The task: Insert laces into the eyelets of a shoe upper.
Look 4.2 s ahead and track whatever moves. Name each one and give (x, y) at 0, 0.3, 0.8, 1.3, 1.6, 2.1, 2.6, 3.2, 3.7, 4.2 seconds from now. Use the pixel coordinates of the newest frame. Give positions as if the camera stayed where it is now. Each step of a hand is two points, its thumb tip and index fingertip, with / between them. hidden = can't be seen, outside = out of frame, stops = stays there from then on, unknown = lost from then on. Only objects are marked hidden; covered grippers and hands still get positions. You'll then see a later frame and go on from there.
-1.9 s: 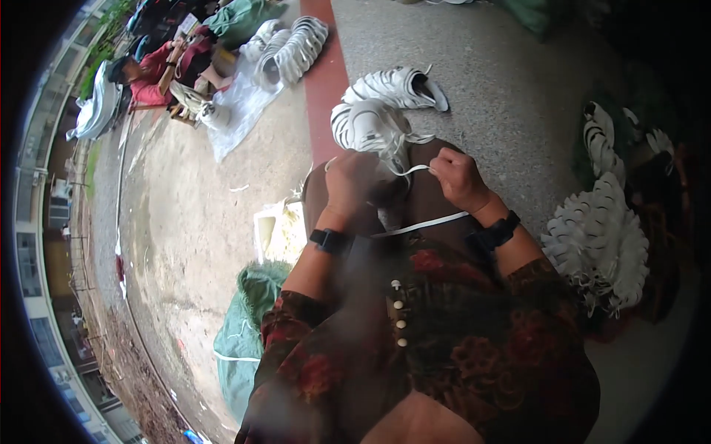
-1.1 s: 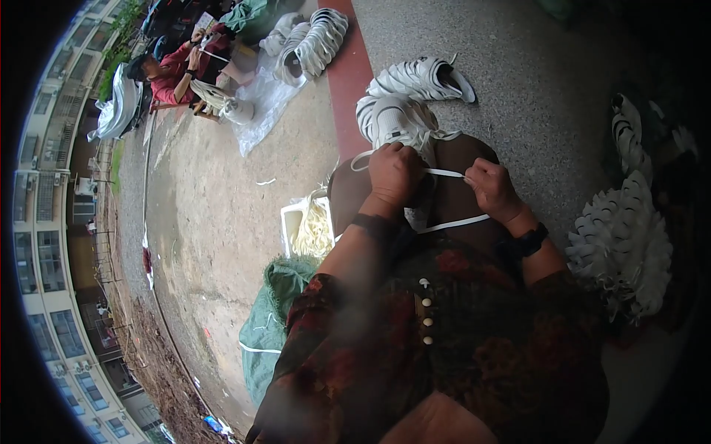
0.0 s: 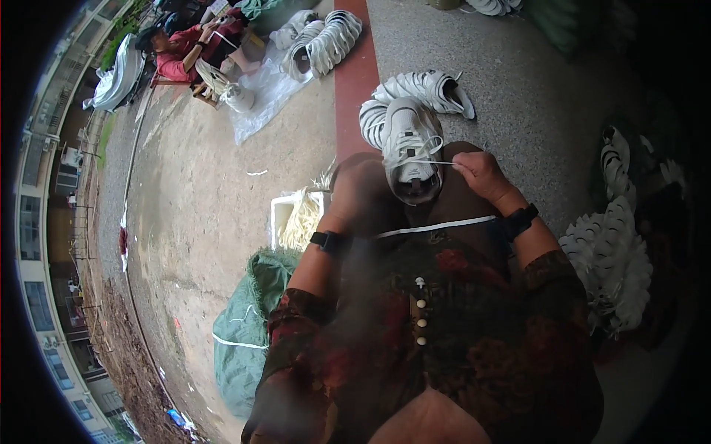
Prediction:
stack of white shoe uppers: (411, 150) (411, 150) (411, 150) (411, 150) (411, 150) (413, 148) (413, 147) (410, 140) stops
white shoelace: (420, 160) (415, 157) (413, 157) (412, 154) (408, 154) (413, 153) (415, 153) (407, 155) (423, 145) (422, 158)
left hand: (377, 180)/(379, 168) (324, 192)/(327, 190) (348, 192)/(351, 196) (389, 166)/(385, 170) (386, 164)/(383, 170) (390, 161)/(386, 164) (396, 163)/(393, 166) (395, 172)/(389, 170) (424, 169)/(422, 170) (409, 193)/(405, 194)
right hand: (457, 168)/(454, 163) (518, 153)/(519, 151) (460, 165)/(462, 166) (443, 156)/(447, 157) (438, 157)/(440, 158) (434, 168)/(440, 164) (429, 163)/(435, 166) (413, 172)/(413, 173) (434, 167)/(436, 162) (438, 168)/(444, 169)

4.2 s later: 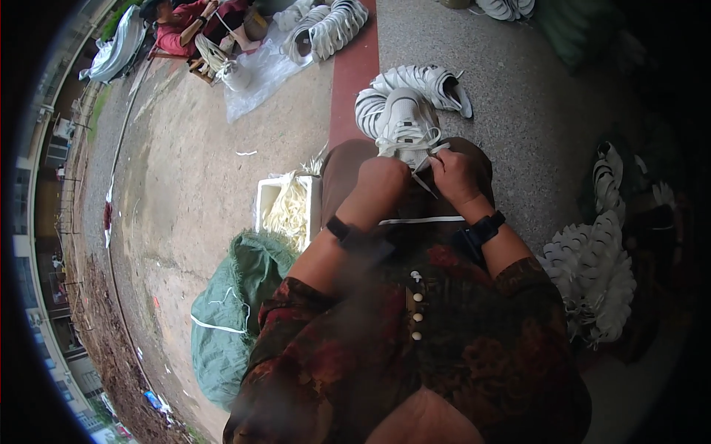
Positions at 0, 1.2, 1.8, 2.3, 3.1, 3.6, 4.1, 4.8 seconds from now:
stack of white shoe uppers: (408, 131) (406, 139) (404, 138) (414, 134) (491, 113) (557, 190) (501, 245) (513, 225)
white shoelace: (416, 150) (413, 134) (410, 132) (430, 128) hidden hidden (507, 249) hidden
left hand: (399, 184)/(395, 185) (367, 149)/(366, 147) (390, 162)/(391, 156) (378, 131)/(379, 132) (375, 146)/(381, 148) (390, 168)/(387, 171) (383, 172)/(381, 173) (381, 120)/(364, 113)
right hand: (431, 162)/(437, 162) (412, 196)/(408, 182) (507, 152)/(512, 131) (411, 188)/(416, 171) (517, 133)/(514, 116) (537, 212)/(544, 206) (478, 257)/(480, 252) (503, 231)/(507, 230)

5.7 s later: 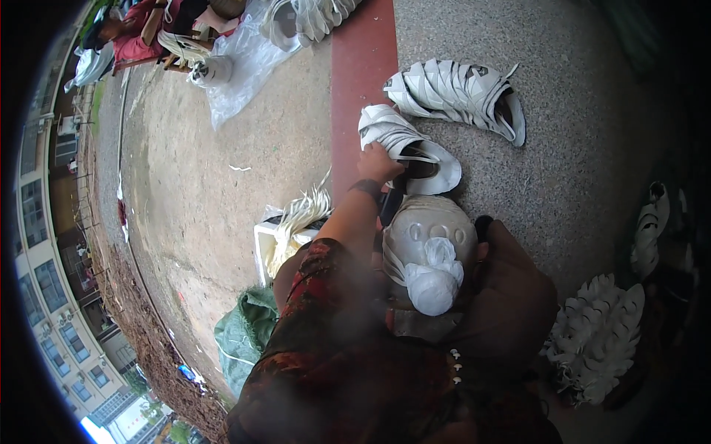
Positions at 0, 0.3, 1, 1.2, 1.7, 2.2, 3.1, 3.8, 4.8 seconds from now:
stack of white shoe uppers: (402, 144) (404, 144) (405, 145) (409, 145) (410, 149) (444, 166) (467, 306) (388, 383) (391, 361)
left hand: (400, 165)/(377, 149) (404, 145)/(383, 152) (396, 160)/(376, 138) (396, 165)/(376, 139) (393, 161)/(373, 137) (422, 158)/(427, 133) (440, 308)/(421, 207) (316, 403)/(319, 362) (323, 387)/(336, 343)
right hand: (535, 288)/(539, 286) (533, 294)/(537, 292) (537, 307)/(540, 304) (539, 311)/(542, 308) (541, 313)/(544, 310) (545, 334)/(548, 330) (512, 373)/(550, 321) (432, 402)/(417, 368) (381, 417)/(376, 386)

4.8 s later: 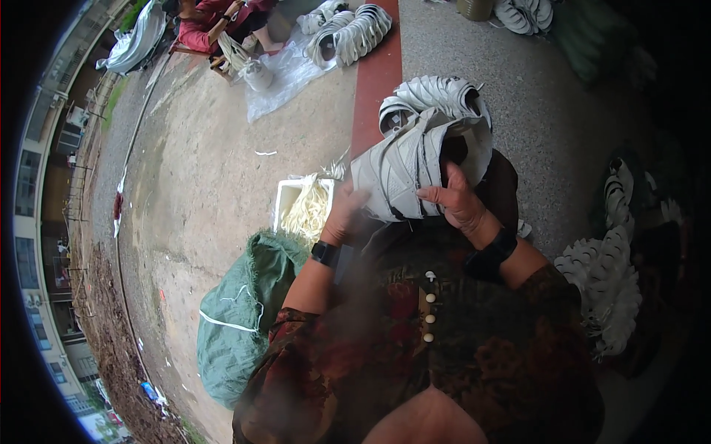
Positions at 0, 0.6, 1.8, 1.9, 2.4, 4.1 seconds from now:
stack of white shoe uppers: (420, 166) (433, 146) (442, 144) (446, 146) (438, 159) (442, 168)
left hand: (366, 194)/(375, 173) (446, 182)/(442, 168) (427, 180)/(436, 167) (426, 180)/(434, 169) (397, 221)/(402, 211) (383, 219)/(377, 216)
right hand: (423, 191)/(415, 154) (440, 205)/(436, 200) (440, 188)/(448, 175) (440, 188)/(447, 176) (431, 184)/(434, 179) (466, 195)/(468, 194)

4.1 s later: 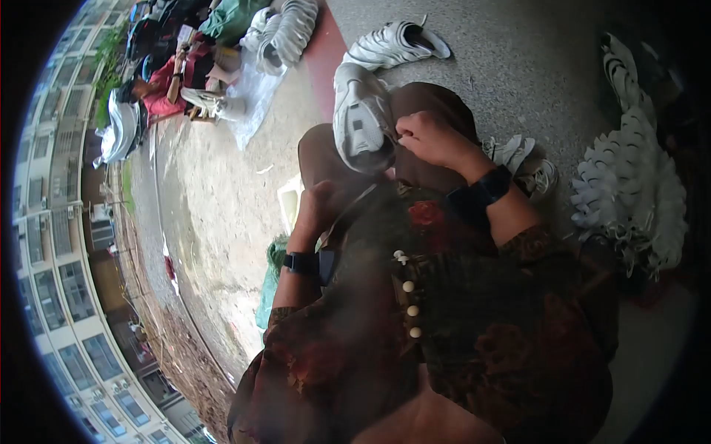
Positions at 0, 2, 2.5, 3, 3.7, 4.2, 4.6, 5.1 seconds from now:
white shoelace: (358, 200) (352, 134) (328, 171) (356, 125) (356, 121) (365, 115) stops
stack of white shoe uppers: (364, 124) (328, 110) (354, 111) stops
left hand: (341, 194)/(336, 192) (353, 140)/(357, 126) (354, 124)/(360, 127) (350, 129)/(351, 132) (351, 125)/(351, 127) (359, 122)/(358, 120) (358, 121)/(355, 120) (361, 117)/(356, 116)
right hand: (404, 139)/(407, 136) (361, 133)/(370, 134) (372, 124)/(383, 112) (370, 118)/(378, 110) (366, 114)/(376, 109) (371, 118)/(379, 109) (369, 118)/(373, 104) (372, 111)/(370, 106)

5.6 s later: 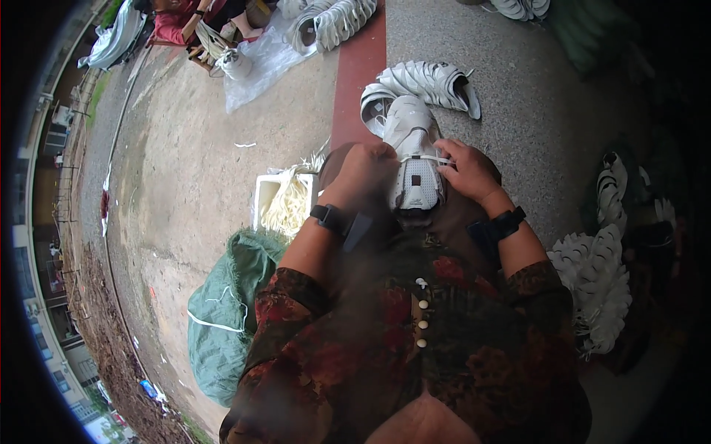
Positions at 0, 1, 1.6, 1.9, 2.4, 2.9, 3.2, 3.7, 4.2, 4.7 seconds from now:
white shoelace: (422, 158) (414, 156) (395, 161) (397, 158) (401, 160) (401, 159) (398, 160) (357, 171) (360, 163) (360, 158)
stack of white shoe uppers: (413, 153) (413, 158) (413, 158) (413, 158) (413, 158) (413, 158) (413, 158) (411, 141) (416, 137) (415, 124)
left hand: (393, 164)/(391, 161) (227, 199)/(227, 198) (207, 241)/(206, 242) (250, 252)/(249, 258) (296, 225)/(293, 233) (302, 226)/(301, 233) (314, 204)/(312, 194) (417, 176)/(420, 168) (420, 165)/(422, 159) (427, 157)/(422, 156)
right hand: (444, 165)/(439, 149) (626, 205)/(627, 207) (444, 157)/(440, 156) (437, 179)/(444, 183) (434, 152)/(436, 157) (430, 150)/(438, 154) (425, 147)/(433, 150) (432, 172)/(433, 159) (437, 153)/(432, 149) (426, 152)/(426, 153)

